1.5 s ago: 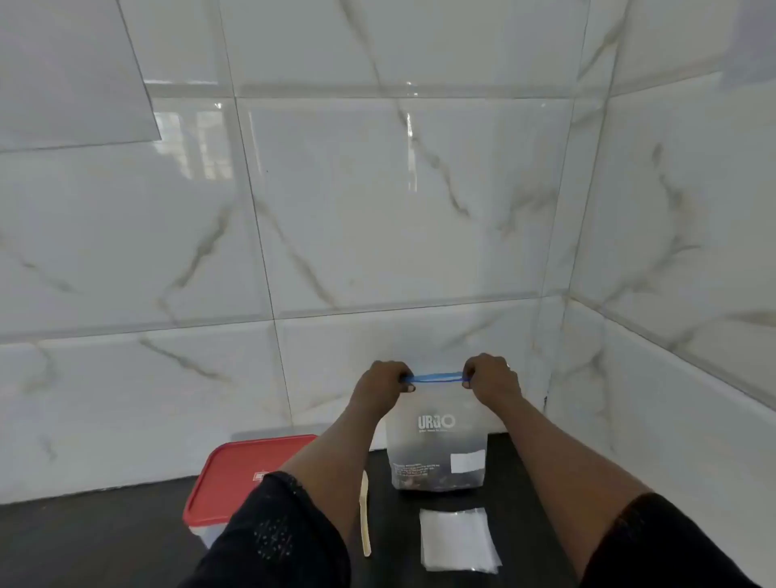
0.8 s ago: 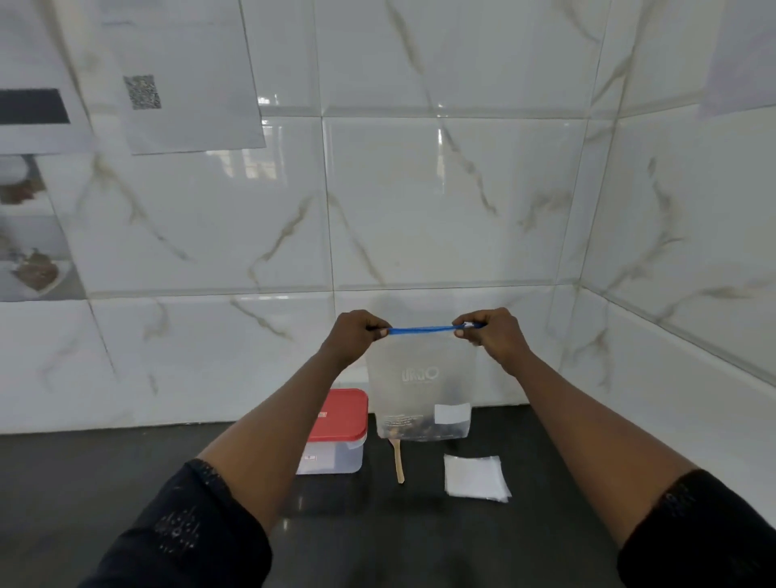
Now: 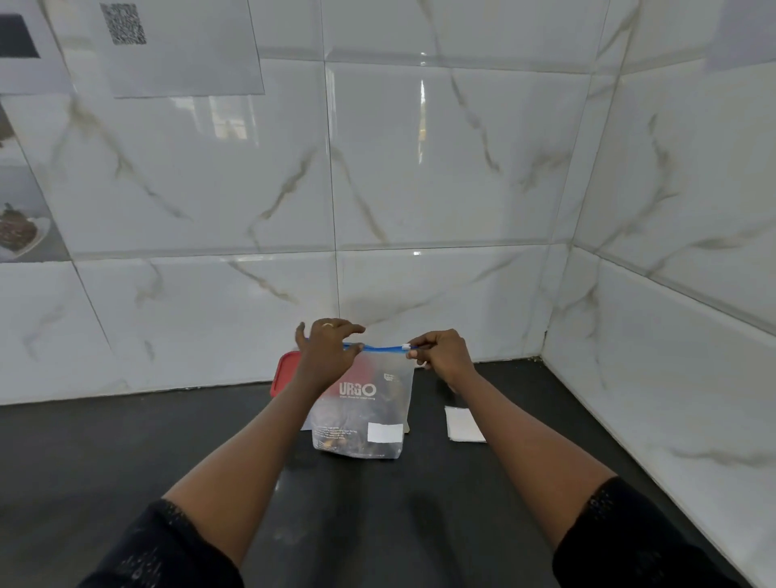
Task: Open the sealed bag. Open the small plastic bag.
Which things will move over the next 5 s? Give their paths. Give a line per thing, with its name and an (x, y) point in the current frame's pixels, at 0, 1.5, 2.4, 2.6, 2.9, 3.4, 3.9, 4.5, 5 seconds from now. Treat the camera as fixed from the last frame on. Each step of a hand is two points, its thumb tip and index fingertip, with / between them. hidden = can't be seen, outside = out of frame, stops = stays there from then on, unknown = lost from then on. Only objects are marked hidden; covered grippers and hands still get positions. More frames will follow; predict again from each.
large clear bag with blue zipper: (361, 404) (364, 397) (351, 403) (355, 418) (358, 429) (371, 432) (366, 446) (414, 474) (414, 474)
left hand: (360, 341)/(361, 327) (356, 343)/(346, 347) (327, 338)/(317, 348) (330, 351)/(320, 359) (354, 371)/(352, 369) (370, 385)/(365, 395) (378, 398)/(385, 402) (508, 388)/(510, 380) (460, 428)/(451, 424)
right hand: (412, 357)/(411, 349) (407, 353)/(407, 344) (359, 364)/(354, 357) (362, 370)/(355, 369) (366, 416)/(367, 411) (363, 435)/(360, 403) (394, 427)/(380, 426) (504, 417)/(501, 414) (491, 424)/(505, 433)

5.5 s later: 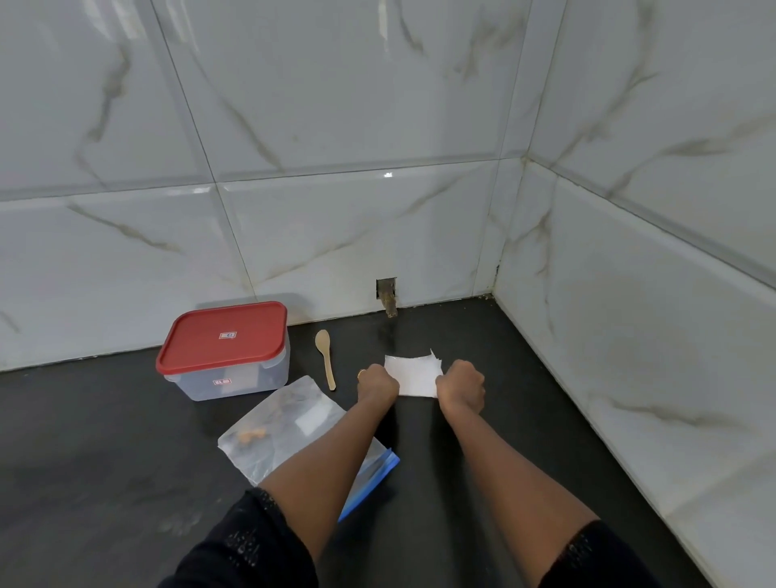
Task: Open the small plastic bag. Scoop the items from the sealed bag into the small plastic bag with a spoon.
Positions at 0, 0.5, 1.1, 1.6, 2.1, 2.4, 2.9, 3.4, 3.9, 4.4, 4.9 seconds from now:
large clear bag with blue zipper: (297, 436) (297, 436) (297, 436) (297, 436) (297, 436) (297, 436) (297, 436) (297, 436) (297, 436) (299, 455) (319, 413)
small clear plastic bag: (413, 375) (423, 381) (418, 396) (397, 411) (391, 374) (339, 339) (301, 333) (312, 349) (362, 398) (316, 373) (311, 345)
wooden spoon: (326, 358) (326, 358) (326, 358) (326, 358) (326, 358) (326, 358) (341, 370) (357, 385) (377, 401) (350, 340) (387, 321)
left hand: (381, 381)/(380, 381) (433, 356)/(430, 373) (423, 368)/(421, 382) (438, 378)/(404, 388) (410, 409)/(405, 353) (365, 360)/(350, 319) (330, 348)/(308, 319) (337, 371)/(320, 327) (379, 433)/(370, 377) (337, 420)/(329, 349) (316, 366)/(310, 332)
right hand: (450, 380)/(447, 378) (428, 383)/(433, 384) (462, 378)/(450, 373) (440, 389)/(426, 378) (388, 383)/(396, 363) (363, 345)/(363, 344) (323, 367)/(338, 355) (374, 376)/(367, 357) (386, 473)/(376, 422) (359, 363)/(366, 359) (385, 356)/(393, 342)

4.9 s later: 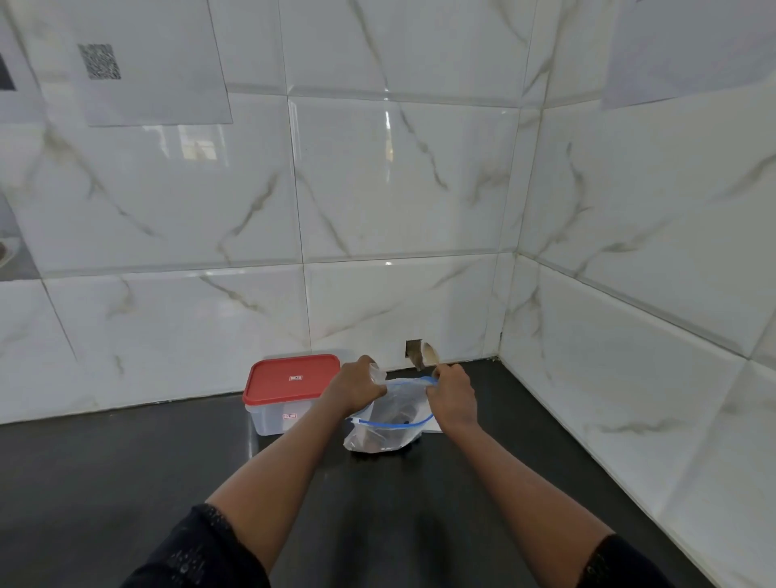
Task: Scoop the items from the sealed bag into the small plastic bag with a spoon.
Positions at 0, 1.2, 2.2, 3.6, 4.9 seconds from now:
large clear bag with blue zipper: (390, 418) (407, 414) (393, 426) (379, 426) (395, 405)
small clear plastic bag: (377, 375) (384, 373) (385, 382) (373, 378) (381, 359)
wooden spoon: (432, 358) (431, 367) hidden hidden (411, 399)
left hand: (383, 388)/(375, 367) (395, 384)/(383, 369) (389, 399)/(390, 382) (381, 394)/(380, 373) (393, 375)/(378, 345)
right hand: (431, 383)/(435, 374) (472, 381)/(449, 355) (415, 413)/(417, 410) (398, 411)/(401, 412) (434, 394)/(426, 400)

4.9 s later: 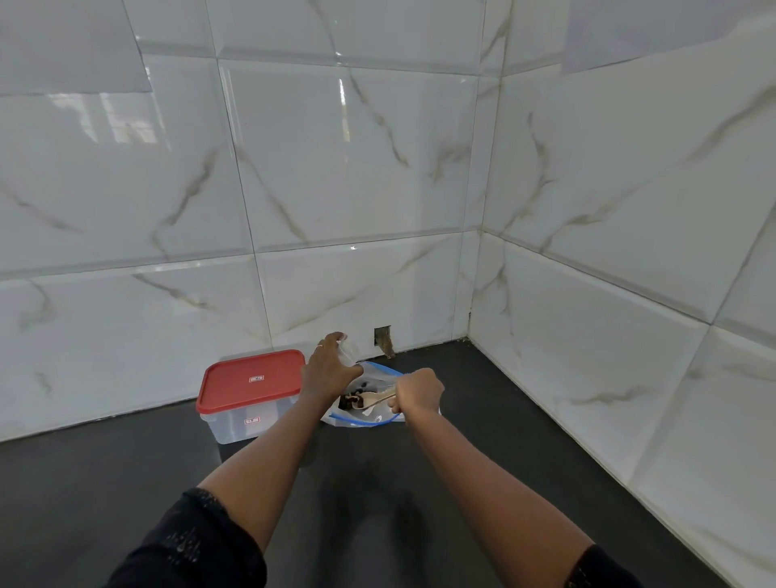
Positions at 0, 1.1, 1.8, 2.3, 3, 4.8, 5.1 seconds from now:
large clear bag with blue zipper: (366, 398) (374, 409) (374, 413) (376, 413) (355, 420) (360, 408) (365, 409)
small clear plastic bag: (348, 352) (342, 370) (342, 374) (341, 369) (336, 374) (345, 365) (350, 358)
wooden spoon: (380, 398) (387, 362) (356, 360) (379, 363) (360, 422) (356, 408) (371, 403)
left hand: (362, 368)/(344, 337) (367, 387)/(345, 354) (369, 393)/(344, 358) (363, 382)/(341, 356) (353, 388)/(341, 365) (354, 380)/(350, 355) (360, 375)/(353, 348)
right hand: (405, 384)/(397, 390) (432, 345)/(417, 355) (382, 347)/(364, 342) (408, 345)/(390, 345) (377, 409)/(376, 406) (372, 395)/(375, 394) (387, 406)/(395, 400)

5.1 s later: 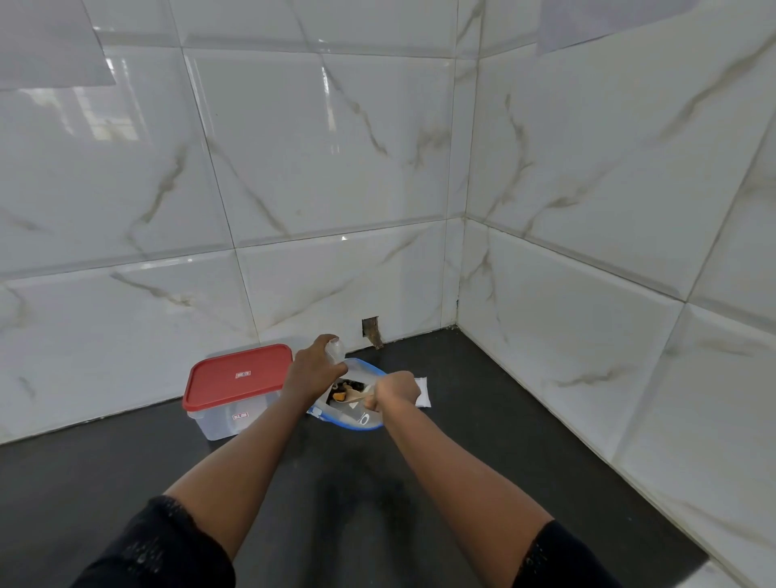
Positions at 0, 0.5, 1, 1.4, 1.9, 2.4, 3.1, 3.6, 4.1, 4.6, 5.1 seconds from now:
large clear bag with blue zipper: (352, 400) (362, 408) (363, 414) (363, 414) (362, 411) (352, 400) (340, 402) (338, 401) (337, 399) (333, 400) (331, 404)
small clear plastic bag: (335, 350) (331, 356) (335, 370) (336, 369) (333, 365) (328, 355) (323, 357) (320, 355) (316, 357) (310, 356) (309, 358)
wooden spoon: (358, 394) (395, 395) (375, 355) (358, 352) (354, 341) (363, 394) (346, 380) (345, 388) (342, 387) (340, 389) (333, 395)
left hand: (346, 367)/(337, 340) (351, 371)/(332, 342) (357, 385)/(339, 355) (357, 385)/(340, 353) (350, 378)/(333, 352) (344, 366)/(333, 347) (339, 368)/(330, 349) (332, 363)/(326, 345) (328, 366)/(321, 347) (324, 367)/(316, 348) (321, 370)/(314, 347)
right hand: (373, 396)/(381, 390) (437, 382)/(424, 384) (418, 341)/(407, 345) (378, 326)/(373, 332) (377, 319)/(364, 319) (385, 368)/(382, 371) (348, 392)/(351, 389) (353, 386)/(353, 386) stops

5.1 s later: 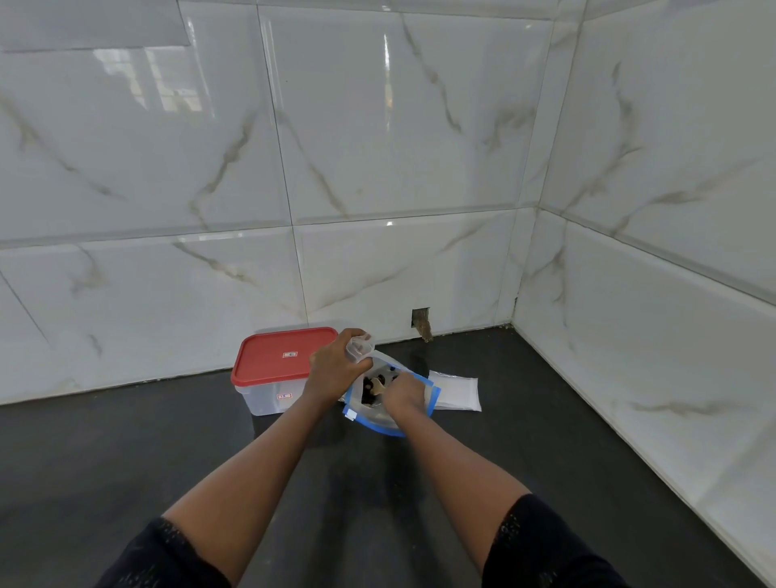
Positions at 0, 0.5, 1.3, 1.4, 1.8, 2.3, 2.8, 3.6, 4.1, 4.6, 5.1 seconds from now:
large clear bag with blue zipper: (380, 398) (379, 395) (387, 390) (391, 390) (383, 394) (385, 393) (396, 392) (412, 403) (411, 401) (405, 388) (392, 389)
small clear plastic bag: (360, 347) (362, 348) (371, 344) (373, 345) (365, 350) (370, 348) (374, 346) (381, 355) (378, 353) (369, 344) (375, 344)
wooden spoon: (380, 387) (377, 391) (385, 386) (393, 387) (378, 396) (382, 394) (405, 390) (411, 341) (392, 341) (432, 363) hidden
left hand: (371, 361)/(365, 336) (374, 362)/(368, 337) (385, 357)/(379, 334) (387, 360)/(380, 337) (374, 367)/(369, 339) (384, 364)/(376, 337) (392, 358)/(374, 332) (408, 373)/(382, 340) (406, 367)/(376, 335) (388, 352)/(372, 334) (390, 353)/(377, 328)
right hand: (400, 380)/(399, 381) (398, 383)/(395, 383) (403, 378)/(403, 375) (413, 380)/(414, 376) (394, 382)/(399, 379) (404, 383)/(401, 380) (431, 376)/(423, 379) (441, 322)/(434, 329) (417, 331)/(397, 323) (466, 338)/(461, 346) (404, 375)/(401, 376)

